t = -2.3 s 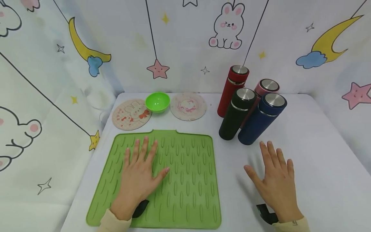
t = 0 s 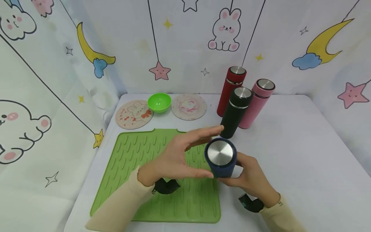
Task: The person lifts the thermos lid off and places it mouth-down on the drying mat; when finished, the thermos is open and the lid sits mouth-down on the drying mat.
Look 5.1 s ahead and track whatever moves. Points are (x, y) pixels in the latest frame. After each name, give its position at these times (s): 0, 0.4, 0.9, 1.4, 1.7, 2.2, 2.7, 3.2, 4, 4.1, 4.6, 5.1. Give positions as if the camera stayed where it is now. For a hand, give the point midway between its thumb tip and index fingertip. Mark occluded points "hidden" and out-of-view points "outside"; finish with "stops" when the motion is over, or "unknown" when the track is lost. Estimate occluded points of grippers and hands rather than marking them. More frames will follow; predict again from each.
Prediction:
blue thermos body: (223, 172) (229, 171) (225, 165) (223, 171) (223, 162) (220, 162) (218, 162) (224, 154) (232, 154) (237, 153) (274, 147) (309, 145)
blue thermos lid: (220, 153) (213, 167) (210, 154) (207, 173) (207, 160) (211, 186) (210, 187) (211, 166) (177, 149) (169, 146) (137, 141) (130, 141)
left hand: (217, 154) (216, 167) (213, 158) (214, 175) (214, 162) (213, 187) (212, 187) (213, 168) (178, 151) (171, 149) (138, 143) (131, 143)
right hand: (221, 168) (216, 171) (217, 162) (212, 172) (213, 162) (209, 185) (211, 172) (217, 159) (232, 159) (236, 158) (270, 153) (306, 148)

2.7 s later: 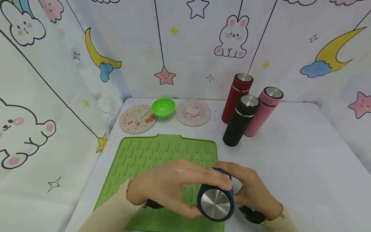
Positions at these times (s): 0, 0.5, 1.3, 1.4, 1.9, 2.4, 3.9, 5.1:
blue thermos body: (223, 175) (231, 166) (240, 165) (245, 164) (283, 158) (319, 156) (355, 178) (355, 178)
blue thermos lid: (216, 202) (217, 179) (182, 158) (174, 155) (140, 147) (134, 147) stops
left hand: (217, 202) (218, 181) (182, 159) (174, 157) (141, 149) (134, 148) (136, 150) (168, 161)
right hand: (215, 183) (222, 169) (237, 169) (241, 168) (277, 164) (315, 159) unknown

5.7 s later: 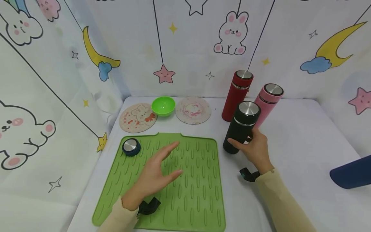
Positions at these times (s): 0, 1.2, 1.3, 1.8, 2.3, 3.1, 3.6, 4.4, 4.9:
black thermos body: (238, 133) (227, 170) (227, 168) (227, 178) (228, 188) (230, 166) (229, 171) (229, 181) (229, 176)
black thermos lid: (248, 111) (211, 177) (210, 175) (215, 171) (214, 200) (213, 172) (212, 205) (212, 192) (210, 177)
left hand: (181, 158) (219, 179) (219, 176) (220, 173) (219, 200) (217, 173) (223, 207) (219, 197) (218, 181)
right hand: (236, 133) (213, 172) (214, 169) (214, 168) (210, 185) (216, 167) (212, 193) (214, 186) (217, 176)

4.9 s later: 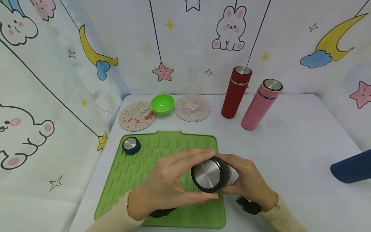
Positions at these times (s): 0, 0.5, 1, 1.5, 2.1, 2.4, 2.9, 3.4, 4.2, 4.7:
black thermos body: (228, 172) (231, 164) (243, 157) (258, 150) (285, 139) (300, 136) (321, 130) (335, 128) (337, 128) (338, 129)
black thermos lid: (209, 174) (193, 162) (176, 151) (165, 142) (163, 142) (163, 143) (163, 143) (162, 143) stops
left hand: (216, 177) (199, 164) (183, 150) (170, 141) (167, 141) (167, 142) (165, 142) (164, 142) stops
right hand: (216, 173) (226, 167) (240, 161) (254, 153) (282, 140) (297, 136) (320, 128) (336, 126) (338, 128) (332, 140)

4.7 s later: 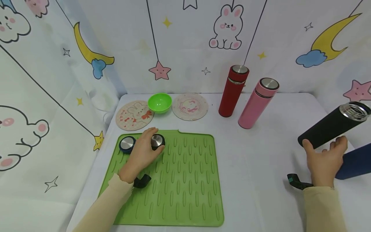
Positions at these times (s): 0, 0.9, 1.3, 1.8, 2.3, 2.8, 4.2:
pink thermos body: (254, 108) (254, 108) (254, 108) (254, 108) (252, 117) (231, 139) (227, 171)
pink thermos lid: (268, 86) (268, 86) (268, 86) (267, 87) (267, 95) (244, 120) (212, 160)
left hand: (161, 138) (175, 156) (190, 162) (192, 162) (193, 158) (200, 149) (221, 165)
right hand: (326, 137) (276, 126) (263, 108) (255, 106) (252, 115) (230, 142) (211, 168)

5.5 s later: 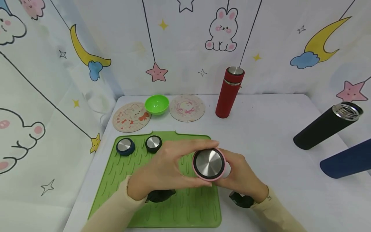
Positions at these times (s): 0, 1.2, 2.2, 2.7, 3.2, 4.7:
pink thermos body: (227, 169) hidden (222, 161) (229, 152) (240, 143) (285, 110)
pink thermos lid: (209, 164) (208, 191) (203, 153) (189, 144) (188, 144) (186, 145)
left hand: (215, 167) (214, 193) (208, 154) (194, 145) (193, 145) (189, 144)
right hand: (208, 168) (206, 186) (212, 165) (226, 159) (238, 145) (284, 109)

